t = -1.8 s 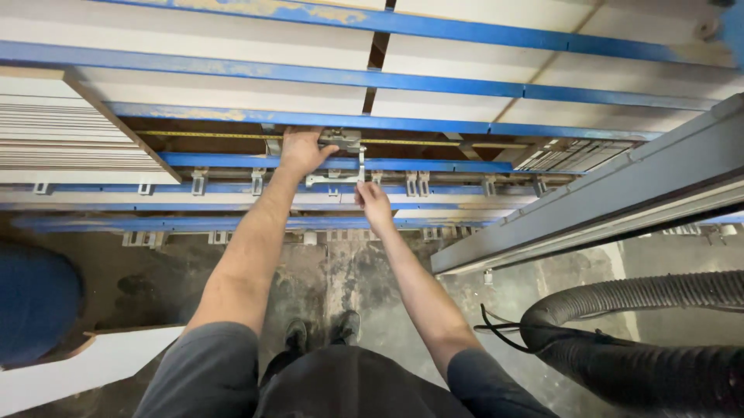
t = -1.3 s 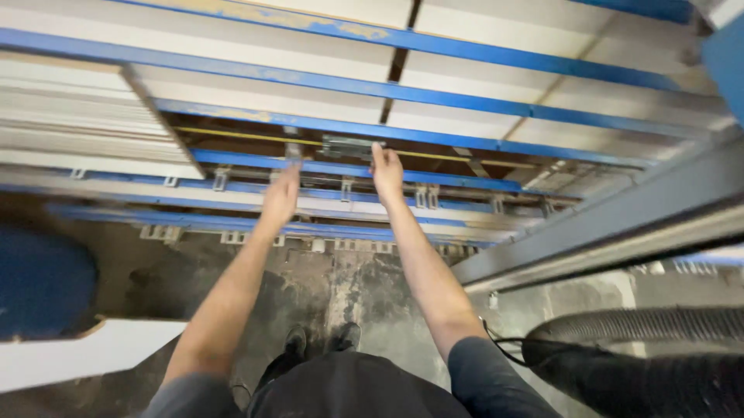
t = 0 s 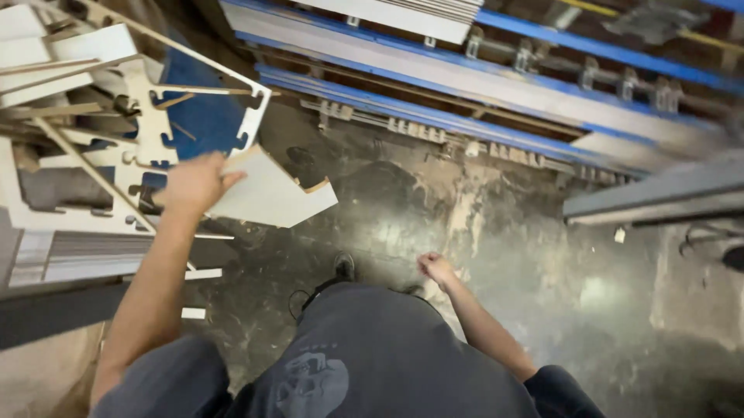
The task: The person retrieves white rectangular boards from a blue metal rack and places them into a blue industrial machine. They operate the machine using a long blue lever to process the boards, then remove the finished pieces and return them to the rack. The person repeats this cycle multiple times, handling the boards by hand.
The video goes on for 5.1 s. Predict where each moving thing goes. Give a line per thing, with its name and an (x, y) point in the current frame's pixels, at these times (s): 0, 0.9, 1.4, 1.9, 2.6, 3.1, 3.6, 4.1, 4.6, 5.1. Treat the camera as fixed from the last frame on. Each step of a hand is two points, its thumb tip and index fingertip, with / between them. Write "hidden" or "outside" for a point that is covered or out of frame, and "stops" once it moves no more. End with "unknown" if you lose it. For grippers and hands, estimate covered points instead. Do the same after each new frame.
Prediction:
long white notched board: (258, 192) (375, 187) (541, 170) (590, 28) outside outside outside outside outside outside
right hand: (418, 258)/(418, 264) (482, 204)/(504, 191) (673, 90)/(669, 123) outside outside outside outside outside outside outside

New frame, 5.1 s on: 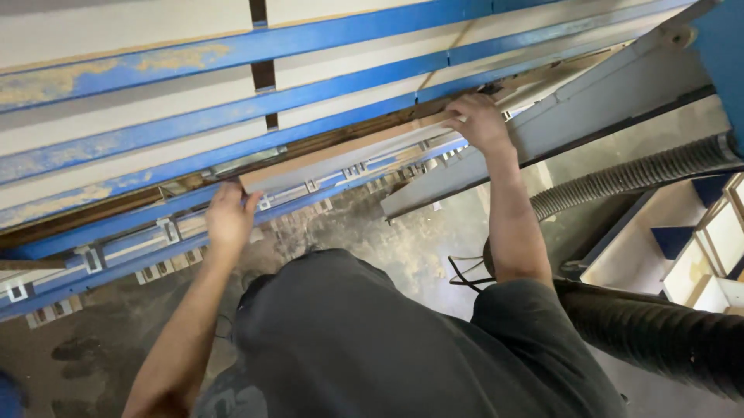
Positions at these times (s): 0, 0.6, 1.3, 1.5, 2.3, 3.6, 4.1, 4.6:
long white notched board: (407, 137) (422, 130) (415, 128) (414, 133) (401, 137) (401, 134) (403, 144) (418, 134)
left hand: (261, 193)/(243, 193) (286, 184)/(272, 181) (284, 182)/(267, 175) (285, 180)/(266, 174) (282, 170)/(263, 161) (286, 170)/(266, 163) (285, 181)/(266, 175) (285, 184)/(265, 182)
right hand: (440, 127)/(445, 109) (452, 119)/(460, 102) (451, 111)/(464, 94) (423, 157)/(427, 154) (371, 354)/(375, 349) (359, 328)/(363, 327) (481, 112)/(469, 117) (513, 67)/(505, 76)

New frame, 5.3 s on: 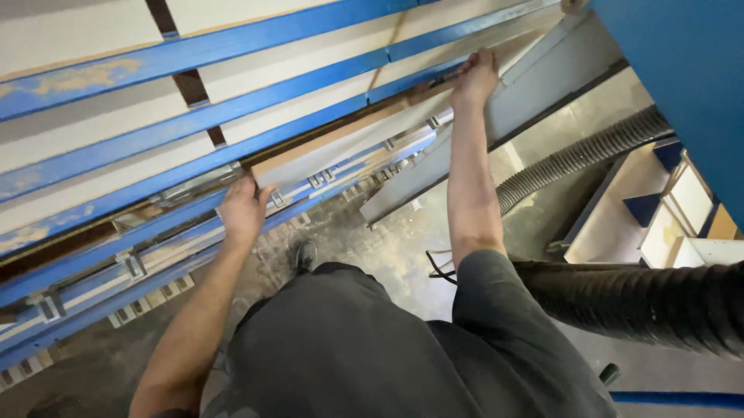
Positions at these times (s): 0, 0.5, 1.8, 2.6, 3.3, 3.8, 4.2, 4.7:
long white notched board: (401, 120) (396, 121) (322, 161) stops
left hand: (275, 185)/(258, 185) (283, 182)/(263, 183) outside outside outside outside outside outside
right hand: (482, 51)/(481, 56) (484, 48)/(484, 55) (371, 197)/(371, 211) outside outside outside outside outside

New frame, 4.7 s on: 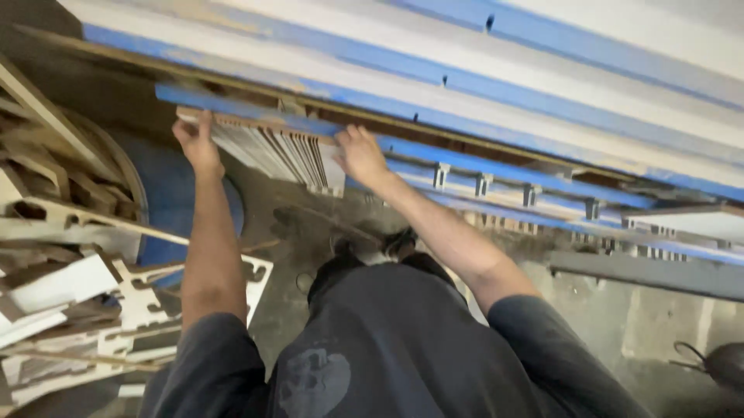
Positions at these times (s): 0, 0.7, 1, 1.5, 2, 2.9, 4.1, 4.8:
long white notched board: (697, 224) (697, 224) (697, 224) (697, 224) (697, 224) (697, 224) (697, 224) (740, 236)
white board with many saw grooves: (273, 149) (277, 176) (314, 180) (343, 208) (345, 206) (329, 201) stops
left hand: (205, 113)/(187, 117) (204, 141)/(192, 140) (248, 156)/(240, 154) (291, 188)/(272, 194) (300, 184)/(282, 196) (374, 240)/(370, 238) (616, 222)/(617, 217) (672, 226)/(679, 202)
right hand: (335, 158)/(340, 145) (337, 197)/(343, 192) (373, 201)/(379, 197) (394, 217)/(399, 216) (385, 208)/(385, 208) (428, 254)/(433, 260) (616, 288)/(612, 288) (724, 229)/(742, 219)

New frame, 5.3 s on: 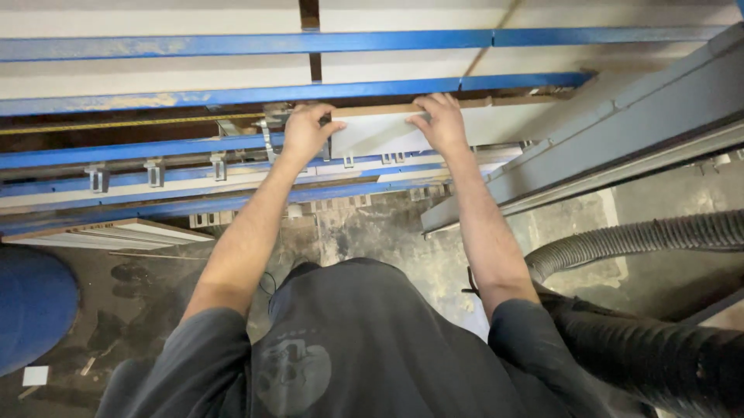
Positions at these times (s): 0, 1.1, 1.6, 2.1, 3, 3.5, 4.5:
metal flip stop: (291, 134) (294, 132) (295, 131) (290, 118) (295, 110) stops
left hand: (343, 124)/(333, 108) (280, 155)/(266, 152) (277, 147)/(271, 153) (251, 112)/(252, 121) (350, 145)/(341, 127) (352, 131)/(344, 121) (336, 141)/(321, 133)
right hand: (407, 117)/(413, 101) (417, 113)/(430, 97) (415, 111)/(429, 94) (417, 112)/(431, 95) (521, 138)/(506, 141) (540, 128)/(523, 118) (543, 119)/(524, 116)

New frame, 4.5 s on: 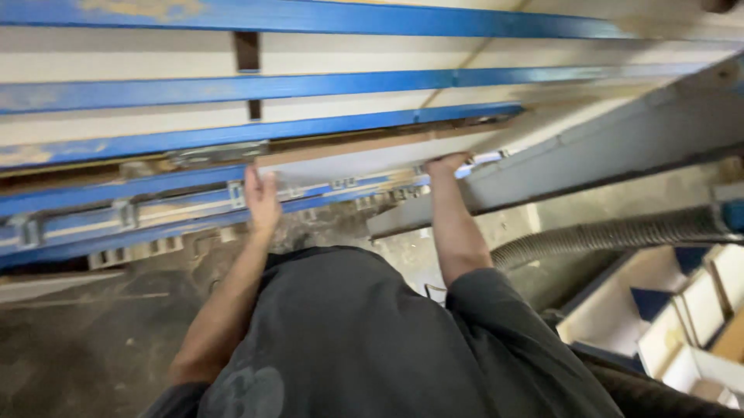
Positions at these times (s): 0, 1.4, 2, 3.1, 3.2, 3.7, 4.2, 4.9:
long white notched board: (401, 151) (399, 158) (385, 185) (385, 185) (385, 185) (386, 161) (390, 150) (360, 151)
blue saw carriage with long lever: (732, 215) (732, 215) (732, 215) (732, 215) (732, 215) (678, 393) (649, 416) (558, 237)
left hand: (270, 176)/(252, 166) (276, 182)/(260, 173) (255, 186)/(240, 175) (259, 346)/(244, 348) (275, 319)/(262, 315) (320, 152)/(324, 123) (323, 151)/(315, 119) (327, 150)/(322, 121)
right hand: (482, 148)/(462, 141) (454, 154)/(440, 158) (415, 401)/(416, 395) outside outside outside outside outside

